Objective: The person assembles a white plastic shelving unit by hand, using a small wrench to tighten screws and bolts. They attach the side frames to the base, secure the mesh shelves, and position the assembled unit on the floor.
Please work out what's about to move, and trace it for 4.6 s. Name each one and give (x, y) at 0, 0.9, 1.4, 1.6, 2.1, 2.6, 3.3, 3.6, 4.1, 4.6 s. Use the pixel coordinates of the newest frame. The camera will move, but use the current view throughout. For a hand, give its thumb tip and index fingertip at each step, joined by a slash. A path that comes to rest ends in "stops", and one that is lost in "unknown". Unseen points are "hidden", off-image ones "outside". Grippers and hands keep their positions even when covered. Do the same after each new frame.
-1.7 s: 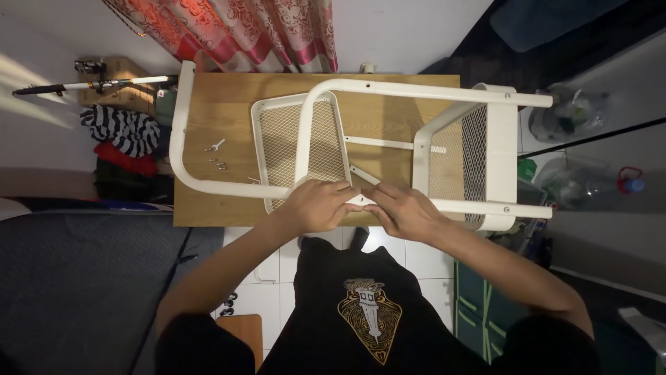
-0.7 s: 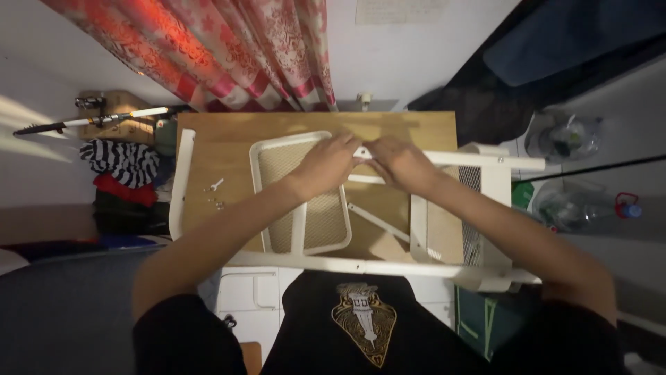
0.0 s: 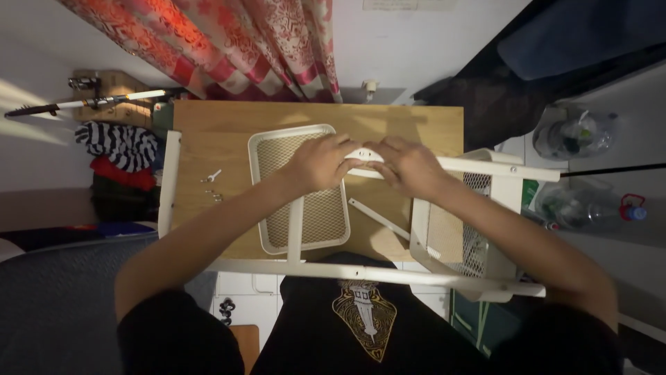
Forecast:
white curved tubular side frame: (296, 229) (305, 221) (303, 220) (303, 220) (304, 221) (302, 222) (305, 224) (302, 224) (298, 222) (302, 210)
white shelving unit section with mesh basket and legs: (484, 226) (486, 205) (484, 200) (485, 198) (485, 201) (484, 202) (486, 205) (489, 204) (485, 198) (486, 186)
left hand: (353, 165)/(358, 146) (372, 268)/(364, 246) (367, 262)/(364, 243) (367, 264)/(366, 242) (367, 264)/(366, 244) (364, 269)/(362, 248) (363, 270)/(363, 249) (365, 271)/(361, 252) (362, 262)/(364, 243) (366, 247)/(369, 229)
right hand: (375, 167)/(365, 144) (372, 265)/(370, 244) (370, 260)/(368, 239) (371, 261)/(369, 240) (375, 265)/(372, 245) (374, 268)/(376, 249) (377, 270)/(379, 252) (376, 269)/(379, 251) (376, 262)/(376, 244) (379, 245)/(376, 227)

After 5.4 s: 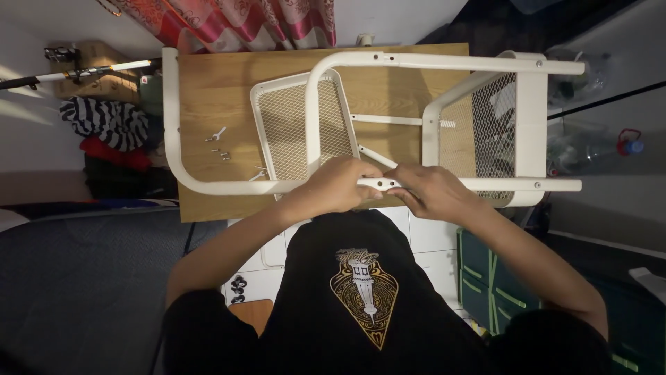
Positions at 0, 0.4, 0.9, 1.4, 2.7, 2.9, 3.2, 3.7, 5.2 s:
white curved tubular side frame: (313, 154) (293, 159) (278, 197) (297, 219) (372, 287) (369, 291) (358, 285) (352, 292) (358, 291)
white shelving unit section with mesh basket and legs: (508, 128) (512, 131) (493, 116) stops
left hand: (380, 197)/(379, 181) (358, 201)/(364, 185) (318, 263)/(324, 251) (349, 308)/(329, 304) outside outside outside (350, 361)/(347, 361) (342, 354)/(335, 358)
right hand: (392, 194)/(390, 176) (400, 202)/(396, 180) (300, 176)/(300, 142) (331, 196)/(340, 190) (395, 369)/(395, 366) (373, 358)/(382, 360) (337, 333)/(346, 336) (335, 328)/(324, 318) (340, 315)/(335, 307)

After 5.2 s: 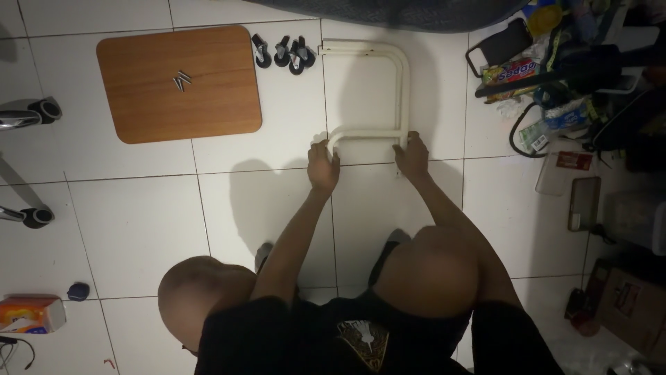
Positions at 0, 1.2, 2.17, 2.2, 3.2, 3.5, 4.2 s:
white curved tubular side frame: (385, 132) (496, 29) stops
white mesh tray: outside outside outside outside outside outside (567, 281)
left hand: (336, 155)/(328, 142) (373, 191)/(366, 174) (644, 317)/(656, 311) (654, 317)/(663, 310) outside outside (438, 336)/(432, 312)
right hand: (393, 146)/(407, 135) (396, 184)/(407, 164) outside outside outside outside (651, 337)/(651, 328)

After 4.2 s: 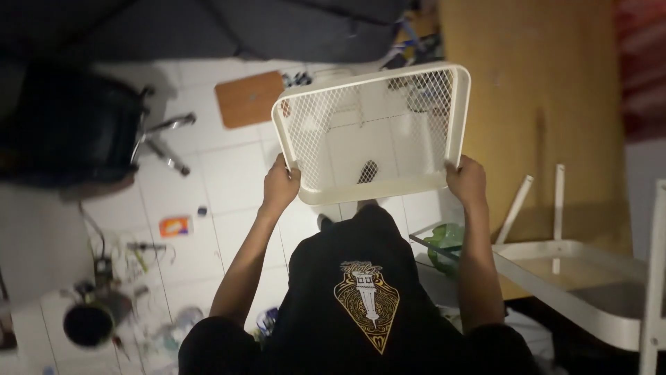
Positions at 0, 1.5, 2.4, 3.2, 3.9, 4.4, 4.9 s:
white mesh tray: (371, 133) (314, 153) (306, 143) (308, 134) (308, 140) (308, 129) (301, 130)
left hand: (294, 170)/(290, 158) (267, 187)/(260, 173) (264, 169)/(260, 162) (266, 156)/(267, 147) (265, 159)/(266, 149) (265, 143)/(264, 135) (254, 148)/(250, 139)
right hand: (447, 164)/(452, 163) (375, 168)/(375, 165) (359, 163)/(363, 160) (356, 155)/(357, 155) (354, 160)/(357, 160) (353, 151)/(357, 150) (347, 154)/(351, 151)

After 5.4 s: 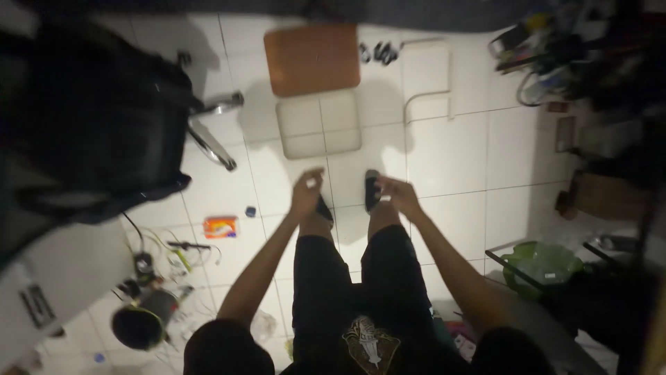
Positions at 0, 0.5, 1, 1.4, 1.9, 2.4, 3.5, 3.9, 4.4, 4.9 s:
left hand: (320, 178)/(321, 170) (418, 191)/(425, 185) (559, 137)/(570, 130) (637, 61)/(652, 57) outside outside outside outside outside outside
right hand: (381, 186)/(377, 175) (456, 203)/(448, 190) (628, 178)/(613, 166) outside outside outside outside outside outside outside

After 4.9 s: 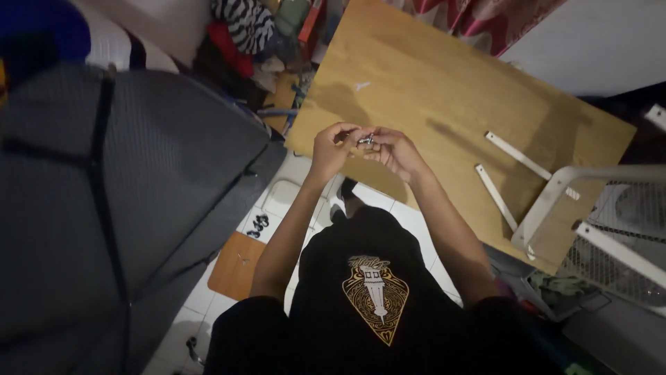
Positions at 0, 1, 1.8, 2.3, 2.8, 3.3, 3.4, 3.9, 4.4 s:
bunch of small metal screws: (364, 141) (376, 324) outside (319, 351) (318, 333) (320, 328) (319, 331) (315, 343) (315, 343)
left hand: (359, 133)/(360, 131) (377, 342)/(373, 330) outside (309, 364)/(309, 361) (307, 342)/(308, 339) (314, 334)/(315, 331) (315, 338)/(312, 333) (301, 367)/(297, 360) outside
right hand: (374, 137)/(361, 134) (391, 334)/(385, 328) outside (320, 356)/(321, 352) (318, 336)/(317, 333) (318, 334)/(317, 331) (318, 336)/(316, 332) (321, 355)/(318, 353) outside

